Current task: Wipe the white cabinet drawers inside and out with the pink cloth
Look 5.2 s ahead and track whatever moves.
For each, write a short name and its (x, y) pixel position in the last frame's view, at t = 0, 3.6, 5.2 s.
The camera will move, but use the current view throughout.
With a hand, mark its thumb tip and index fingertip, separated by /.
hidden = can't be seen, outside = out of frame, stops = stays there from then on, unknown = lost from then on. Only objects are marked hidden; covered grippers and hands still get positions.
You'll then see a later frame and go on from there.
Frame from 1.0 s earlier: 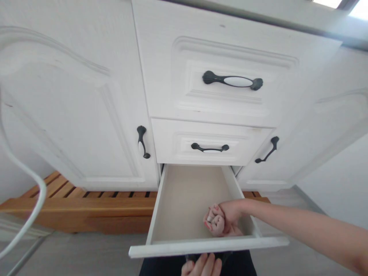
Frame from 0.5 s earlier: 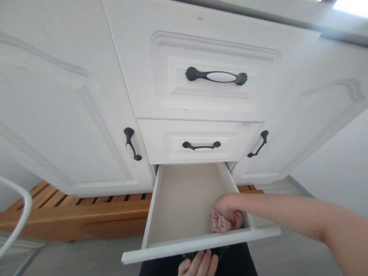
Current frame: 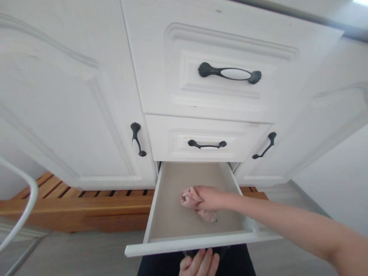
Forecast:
pink cloth: (194, 200) (239, 204) (218, 177)
white drawer with black handle: (200, 226) (198, 175) (196, 175)
left hand: (211, 256)/(216, 257) (198, 188)/(204, 176) (196, 259)/(200, 253)
right hand: (198, 211)/(189, 200) (245, 212)/(237, 197) (223, 178)/(214, 173)

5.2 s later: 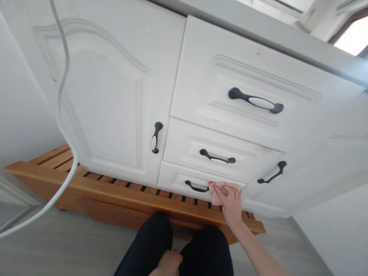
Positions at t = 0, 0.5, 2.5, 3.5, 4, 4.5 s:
pink cloth: (219, 192) (171, 172) (157, 189) (216, 204) (239, 198) (216, 223)
right hand: (224, 195)/(216, 187) (172, 173)/(168, 165) (159, 185)/(159, 182) (216, 203)/(209, 203) (241, 198)/(235, 194) (220, 228)/(219, 217)

